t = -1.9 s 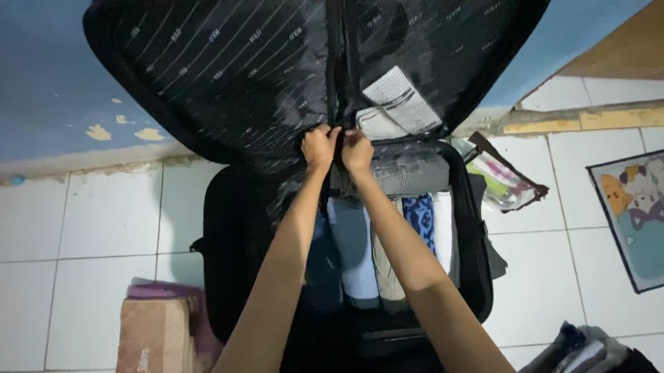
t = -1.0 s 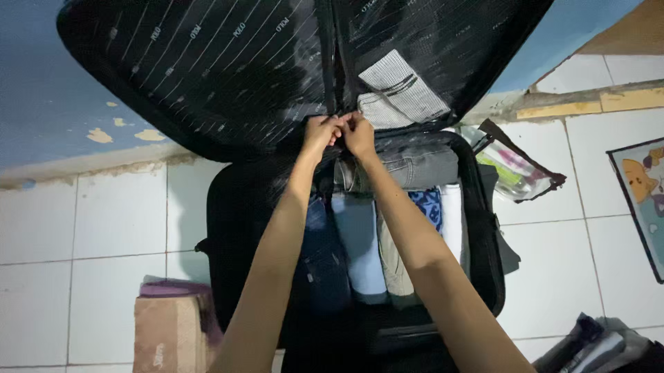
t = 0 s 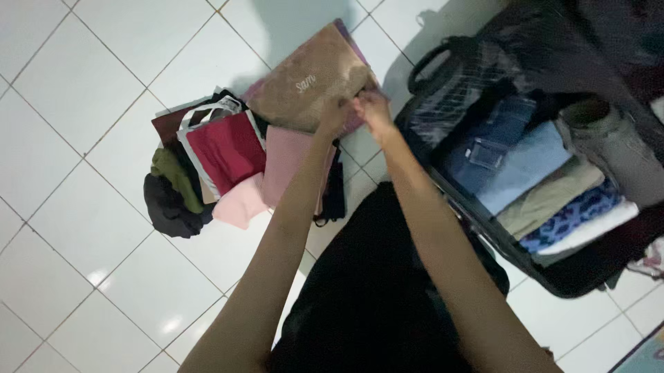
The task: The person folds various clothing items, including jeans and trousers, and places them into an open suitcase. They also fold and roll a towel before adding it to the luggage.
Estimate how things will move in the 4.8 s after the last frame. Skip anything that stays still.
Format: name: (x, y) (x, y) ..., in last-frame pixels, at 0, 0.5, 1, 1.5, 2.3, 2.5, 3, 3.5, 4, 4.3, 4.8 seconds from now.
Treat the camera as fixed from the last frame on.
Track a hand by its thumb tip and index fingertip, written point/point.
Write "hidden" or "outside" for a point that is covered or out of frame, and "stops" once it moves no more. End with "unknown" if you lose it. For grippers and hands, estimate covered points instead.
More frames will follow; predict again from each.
tan patterned towel: (309, 83) (283, 89) (395, 96) (577, 225) (555, 216) (585, 224) (578, 220) (556, 234) (582, 264) (569, 145) (605, 57)
left hand: (352, 102)/(353, 107) (306, 140)/(300, 130) (328, 129)/(337, 116) (527, 196)/(532, 186) (484, 210)/(484, 194) (533, 239)/(552, 217) (573, 229)/(589, 211) (551, 228)/(538, 191) (566, 241)/(572, 229) (592, 122)/(599, 107) (621, 37)/(639, 6)
right hand: (361, 101)/(356, 91) (318, 96)/(333, 104) (443, 130)/(448, 120) (630, 302)/(625, 285) (538, 206)/(567, 194) (563, 211)/(566, 197) (590, 218)/(599, 218) (559, 229)/(577, 214) (613, 284)/(618, 253) (618, 170)/(616, 157) (622, 90)/(633, 76)

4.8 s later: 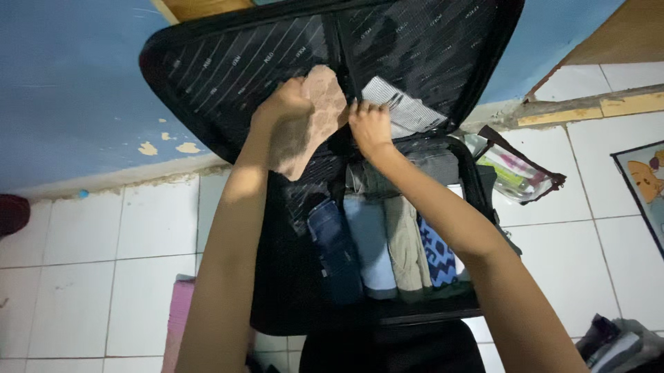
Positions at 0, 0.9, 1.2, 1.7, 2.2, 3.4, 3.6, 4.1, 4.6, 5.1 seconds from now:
tan patterned towel: (309, 119) (325, 80) (332, 71) (325, 67) (357, 58) (416, 44) stops
left hand: (306, 105)/(306, 81) (313, 79)/(311, 62) (318, 70)/(312, 65) (286, 95)/(277, 89) (312, 73)/(302, 77) (356, 109)/(347, 113) (349, 109)/(344, 109) (346, 117)/(343, 112) (338, 112)/(335, 109) (323, 82)/(324, 69)
right hand: (357, 116)/(357, 104) (322, 132)/(321, 133) (321, 125)/(313, 122) (309, 125)/(303, 123) (332, 130)/(333, 127) (377, 79)/(386, 44) (374, 83)/(381, 48) (354, 118)/(356, 118) (345, 117)/(348, 118) (343, 118)/(348, 121)

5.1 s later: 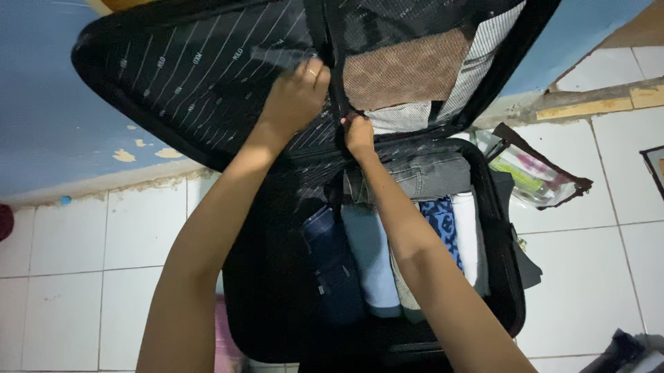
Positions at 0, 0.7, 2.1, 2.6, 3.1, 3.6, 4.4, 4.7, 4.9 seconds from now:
purple towel with gold band: (225, 337) (225, 337) (225, 337) (161, 229) (113, 224) outside outside (592, 342) (598, 353)
left hand: (322, 82)/(324, 67) (296, 4)/outside (264, 245)/(252, 238) (271, 289)/(250, 273) (265, 285)/(244, 271) (246, 278)/(250, 266) (440, 279)/(423, 247) (443, 277)/(419, 248) (440, 271)/(417, 250)
right hand: (344, 118)/(349, 122) (336, 132)/(341, 134) (264, 219)/(269, 218) (244, 209)/(250, 179) (208, 209)/(211, 194) (224, 311)/(204, 284) (491, 350)/(488, 341) (491, 343)/(524, 316) (493, 306)/(516, 284)

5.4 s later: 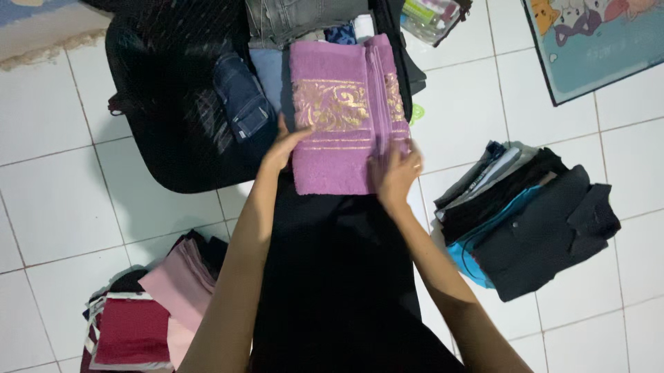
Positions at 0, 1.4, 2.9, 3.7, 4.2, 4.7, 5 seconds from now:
purple towel with gold band: (348, 116) (274, 204) (547, 122) (510, 126) (509, 122) (500, 123) (503, 123)
left hand: (313, 132)/(284, 119) (250, 133)/(257, 117) (507, 95)/(537, 92) (431, 145)/(449, 145) (460, 112)/(463, 91) (448, 157)/(442, 156) (438, 144)/(433, 137)
right hand: (364, 163)/(384, 141) (326, 199)/(318, 190) (541, 164)/(567, 145) (488, 149)/(498, 161) (478, 157)/(475, 180) (506, 147)/(539, 144) (487, 140)/(509, 144)

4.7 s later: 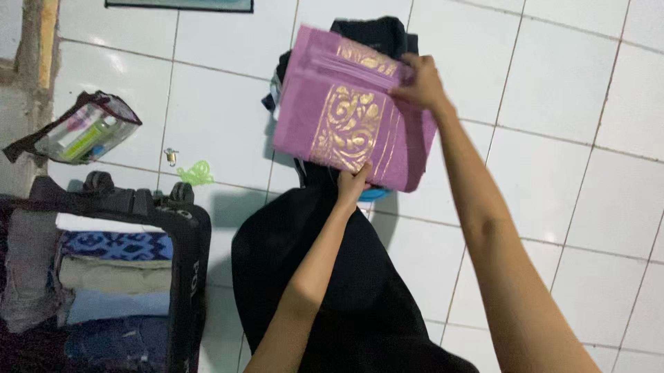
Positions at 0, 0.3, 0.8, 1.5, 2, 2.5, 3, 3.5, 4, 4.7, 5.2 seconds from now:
purple towel with gold band: (355, 112) (357, 113) (350, 123) (358, 111) (345, 130) (336, 136) (344, 133) (347, 146) stops
left hand: (368, 164)/(363, 161) (349, 171)/(338, 170) (297, 203)/(304, 197) (331, 78)/(330, 60) (255, 201)/(260, 198) (260, 221)/(264, 215) (264, 201)/(268, 196) (274, 175)/(276, 171) (275, 168)/(275, 155) (311, 196)/(316, 188) (314, 200)/(323, 179)
right hand: (385, 98)/(399, 59) (368, 119)/(383, 92) (354, 218)/(351, 206) (396, 116)/(409, 110) (355, 179)/(366, 155) (399, 57)/(408, 32) (372, 237)/(359, 220) (389, 223)/(383, 217) (338, 205)/(348, 183) (376, 216)/(370, 190) (380, 206)/(371, 187)

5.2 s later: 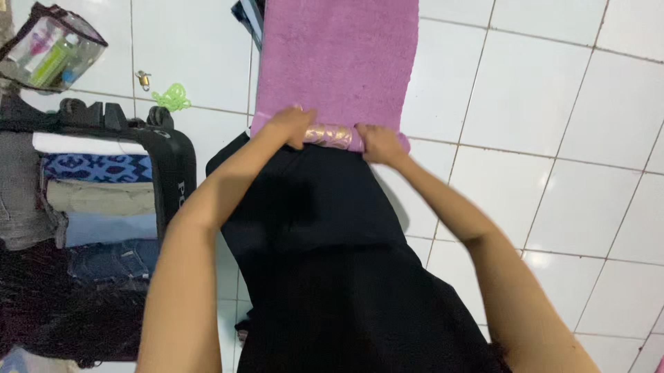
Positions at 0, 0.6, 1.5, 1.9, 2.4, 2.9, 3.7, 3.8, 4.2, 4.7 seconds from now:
purple towel with gold band: (334, 81) (338, 69) (344, 55) (347, 43) (352, 26) (352, 15) (363, 21) (362, 18) (363, 16) (334, 129)
left hand: (298, 142)/(307, 120) (301, 131)/(308, 121) (309, 109)/(309, 100) (312, 105)/(324, 77) (312, 85)/(314, 79) (319, 84)/(324, 61) (352, 71)/(354, 52) (353, 60)/(354, 51) (340, 70)/(346, 55) (316, 173)/(319, 161)
right hand: (368, 146)/(359, 127) (373, 147)/(368, 127) (373, 133)/(375, 95) (387, 115)/(367, 90) (376, 108)/(376, 66) (391, 92)/(371, 58) (382, 94)/(365, 61) (380, 92)/(367, 52) (373, 73)/(366, 30) (351, 168)/(330, 137)

